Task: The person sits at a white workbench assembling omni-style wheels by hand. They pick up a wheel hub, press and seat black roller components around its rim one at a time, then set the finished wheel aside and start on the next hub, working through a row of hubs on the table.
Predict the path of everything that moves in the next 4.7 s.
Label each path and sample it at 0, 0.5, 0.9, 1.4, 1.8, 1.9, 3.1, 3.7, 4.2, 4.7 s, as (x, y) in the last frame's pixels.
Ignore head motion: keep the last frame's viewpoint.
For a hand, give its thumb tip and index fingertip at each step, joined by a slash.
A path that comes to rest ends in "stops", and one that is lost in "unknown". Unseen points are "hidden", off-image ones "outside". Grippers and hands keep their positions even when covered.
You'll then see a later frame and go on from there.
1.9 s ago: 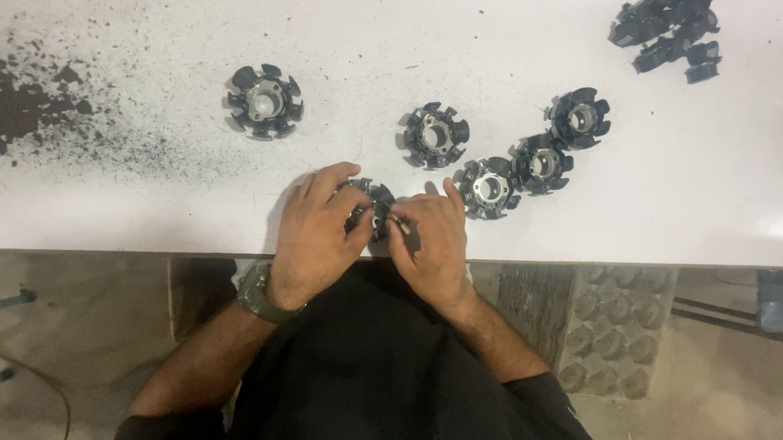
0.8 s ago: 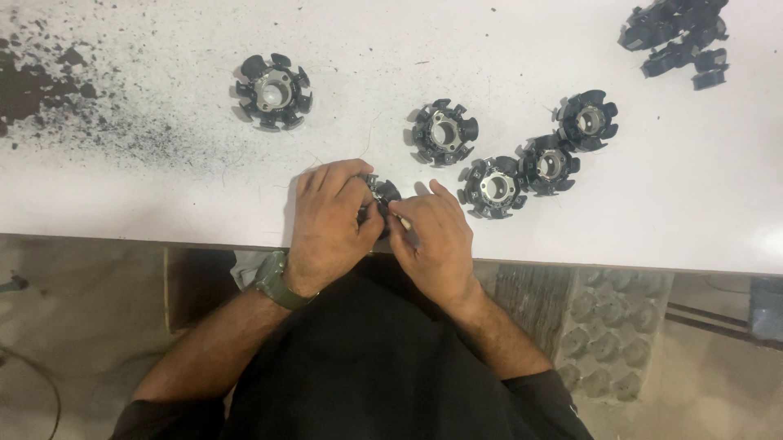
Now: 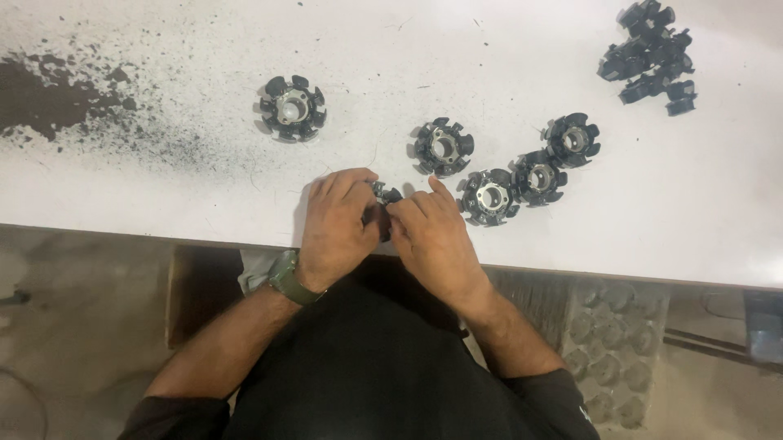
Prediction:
black toothed wheel hub with metal center: (378, 210) (380, 213) (381, 215) (383, 219) (383, 217) (383, 217) (393, 227) (462, 184) stops
black toothed wheel hub with metal center: (291, 108) (291, 108) (291, 108) (291, 108) (291, 108) (291, 108) (291, 108) (349, 163) (390, 211) (388, 212)
black toothed wheel hub with metal center: (491, 197) (491, 197) (491, 197) (491, 197) (491, 197) (491, 197) (491, 197) (518, 179) stops
small blade with cream taped handle: (409, 222) (411, 219) (407, 221) (403, 225) (406, 225) (406, 226) (414, 234) (485, 182) (430, 221) (428, 220)
left hand: (373, 210)/(370, 203) (378, 207)/(376, 187) (370, 216)/(372, 205) (369, 207)/(370, 192) (371, 207)/(372, 193) (368, 210)/(372, 191) (377, 234)/(372, 226) (359, 200)/(352, 105) (403, 244)/(386, 199) (346, 237)/(341, 218)
right hand: (397, 221)/(393, 209) (403, 215)/(409, 208) (404, 215)/(409, 207) (393, 224)/(396, 213) (397, 223)/(401, 213) (398, 223)/(401, 213) (406, 228)/(409, 222) (476, 181)/(485, 174) (424, 221)/(433, 213) (420, 216)/(427, 206)

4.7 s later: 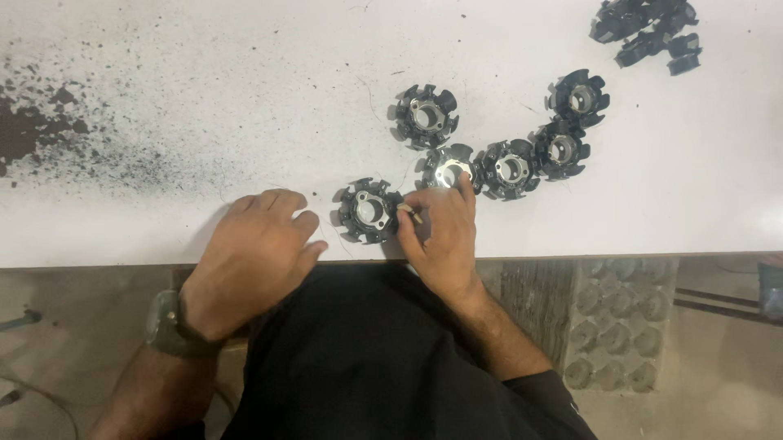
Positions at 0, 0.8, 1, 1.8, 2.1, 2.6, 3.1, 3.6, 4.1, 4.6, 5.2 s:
black toothed wheel hub with metal center: (369, 210) (375, 215) (377, 215) (379, 216) (381, 215) (379, 218) (375, 219) (379, 221) (380, 223) (380, 222) (392, 204)
small blade with cream taped handle: (412, 215) (406, 231) (404, 229) (405, 229) (404, 227) (410, 219) (413, 219) (412, 217) (406, 230) (401, 229) (494, 214)
left hand: (326, 242)/(319, 223) (375, 220)/(370, 209) (377, 226)/(373, 213) (379, 217)/(372, 209) (377, 215)/(372, 206) (377, 215)/(367, 197) (369, 211)/(368, 196) (372, 215)/(374, 201) (363, 218)/(365, 204) (361, 221)/(362, 208) (416, 239)/(411, 163)
right hand: (404, 212)/(410, 201) (399, 228)/(401, 216) (398, 226)/(401, 216) (399, 225)/(402, 214) (398, 224)/(398, 215) (404, 215)/(408, 203) (401, 214)/(403, 204) (400, 215)/(404, 204) (395, 226)/(397, 216) (391, 227)/(391, 217) (500, 218)/(515, 207)

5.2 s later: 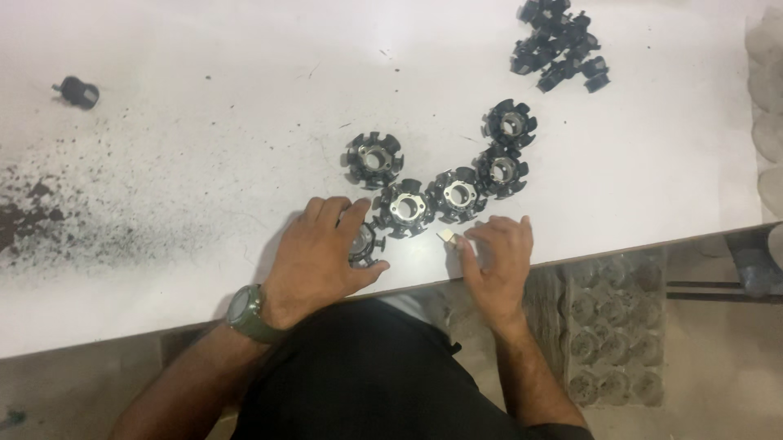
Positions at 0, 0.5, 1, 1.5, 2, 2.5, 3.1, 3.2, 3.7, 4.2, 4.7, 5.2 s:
black toothed wheel hub with metal center: (405, 208) (418, 224) (391, 156) (401, 136) (580, 147) (642, 99) hidden hidden hidden hidden hidden hidden
black toothed wheel hub with metal center: (357, 242) (401, 216) (387, 154) (398, 136) (572, 156) (625, 102) hidden hidden hidden hidden hidden hidden
black toothed wheel hub with metal center: (373, 160) (373, 160) (394, 154) (406, 135) (594, 134) (658, 93) hidden hidden hidden hidden hidden hidden
black toothed wheel hub with metal center: (459, 194) (477, 192) (512, 171) (527, 115) (598, 126) (670, 89) hidden hidden hidden hidden hidden hidden
black toothed wheel hub with metal center: (500, 171) (499, 175) (512, 173) (533, 109) (602, 117) (679, 84) hidden hidden hidden hidden hidden hidden
black toothed wheel hub with metal center: (509, 125) (509, 125) (509, 125) (546, 100) (612, 109) (696, 78) hidden hidden hidden hidden hidden hidden
small blade with cream taped handle: (450, 237) (460, 245) (460, 245) (460, 245) (460, 245) (460, 245) (479, 206) (493, 190) (451, 183) (438, 217) (433, 216) (416, 229)
small black roller piece: (77, 92) (77, 92) (77, 92) (77, 92) (77, 92) (77, 92) (77, 92) (77, 92) (77, 92) (77, 92) (175, 153) (251, 201)
left hand: (384, 271)/(368, 202) (414, 248)/(442, 187) (403, 188)/(401, 116) (443, 162)/(395, 86) (658, 112)/(607, 94) (432, 193)/(431, 163) (352, 198)/(355, 151) (360, 229)/(371, 183) outside outside (137, 58)/(147, 56) (336, 200)/(345, 166)
right hand: (462, 239)/(472, 228) (462, 224)/(475, 204) (484, 187)/(509, 165) (488, 125)/(533, 93) (535, 162)/(595, 117) (597, 125)/(658, 94) (470, 204)/(485, 198) (487, 188)/(503, 183) (456, 187)/(459, 174) (440, 222)/(442, 211) (435, 220)/(433, 210) (420, 235)/(417, 224)

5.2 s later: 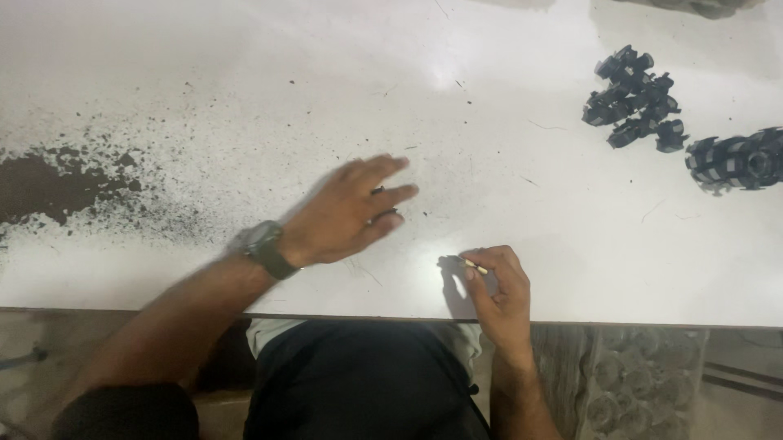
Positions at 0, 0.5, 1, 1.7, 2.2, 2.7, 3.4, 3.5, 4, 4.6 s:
small blade with cream taped handle: (472, 264) (470, 263) (415, 259) (416, 307) (412, 313) (413, 314) (404, 320) (404, 319) (408, 294) (412, 264)
small black roller piece: (308, 200) (358, 249) (392, 279) stops
left hand: (397, 220)/(411, 189) (352, 267)/(359, 248) (401, 293)/(392, 272) (387, 301)/(382, 283) (380, 300)/(380, 287) (382, 300)/(380, 296) (379, 297)/(380, 290) (379, 297)/(381, 290) (376, 297)/(378, 287) (377, 292)/(378, 282)
right hand: (469, 268)/(468, 257) (462, 270)/(466, 258) (393, 293)/(403, 266) (410, 308)/(418, 297) (400, 309)/(405, 303) (399, 309)/(405, 301) (399, 316)/(402, 315) (399, 315)/(400, 312) (399, 308)/(395, 306) (391, 300)/(400, 274)

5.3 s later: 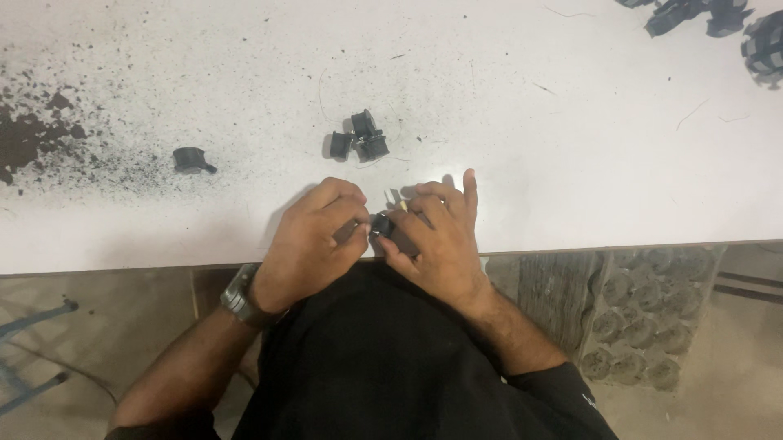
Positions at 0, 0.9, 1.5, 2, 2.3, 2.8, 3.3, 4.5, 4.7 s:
small blade with cream taped handle: (399, 200) (405, 259) (452, 223) (395, 203) (400, 207) stops
small black roller piece: (382, 225) (380, 225) (450, 186) (456, 189) stops
small black roller piece: (339, 145) (339, 145) (339, 142) (366, 228) (369, 229) stops
left hand: (364, 231)/(363, 221) (374, 236)/(365, 234) (351, 161)/(327, 135) (358, 242)/(363, 210) (374, 238)/(369, 215) (368, 252)/(360, 231) (367, 245)/(369, 209) (370, 242)/(369, 237) (347, 253)/(349, 249)
right hand: (383, 243)/(391, 217) (395, 250)/(397, 242) (444, 217)/(443, 208) (378, 246)/(383, 215) (382, 242)/(390, 220) (379, 243)/(394, 220) (390, 243)/(386, 212) (381, 243)/(395, 221) (379, 243)/(394, 221)

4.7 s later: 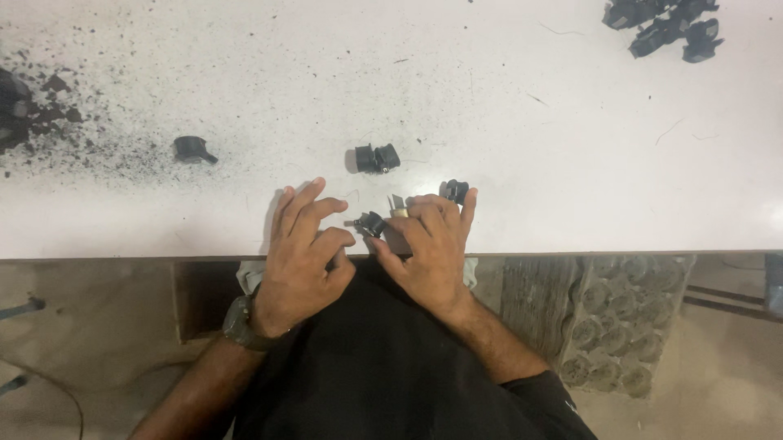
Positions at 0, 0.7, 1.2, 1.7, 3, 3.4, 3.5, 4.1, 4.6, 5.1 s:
small blade with cream taped handle: (398, 208) (398, 258) (395, 258) (393, 261) (396, 202) (397, 207) (394, 208) (398, 210) (396, 267) (447, 211)
small black roller piece: (369, 224) (375, 226) (374, 225) (373, 227) (376, 223) (376, 227) (373, 228) (372, 231) (381, 236) (441, 186)
left hand: (344, 251)/(347, 246) (364, 244)/(360, 236) (361, 241)/(356, 242) (361, 239)/(359, 233) (360, 223)/(358, 216) (353, 239)/(351, 238) (355, 243)/(354, 241) (356, 240)/(349, 234) (367, 244)/(359, 242) (375, 188)/(353, 167)
right hand: (375, 243)/(391, 221) (387, 252)/(392, 245) (383, 251)/(386, 243) (383, 252)/(386, 245) (372, 241)/(383, 209) (372, 243)/(381, 217) (372, 245)/(379, 220) (382, 245)/(385, 226) (386, 261)/(391, 251) (436, 210)/(442, 200)

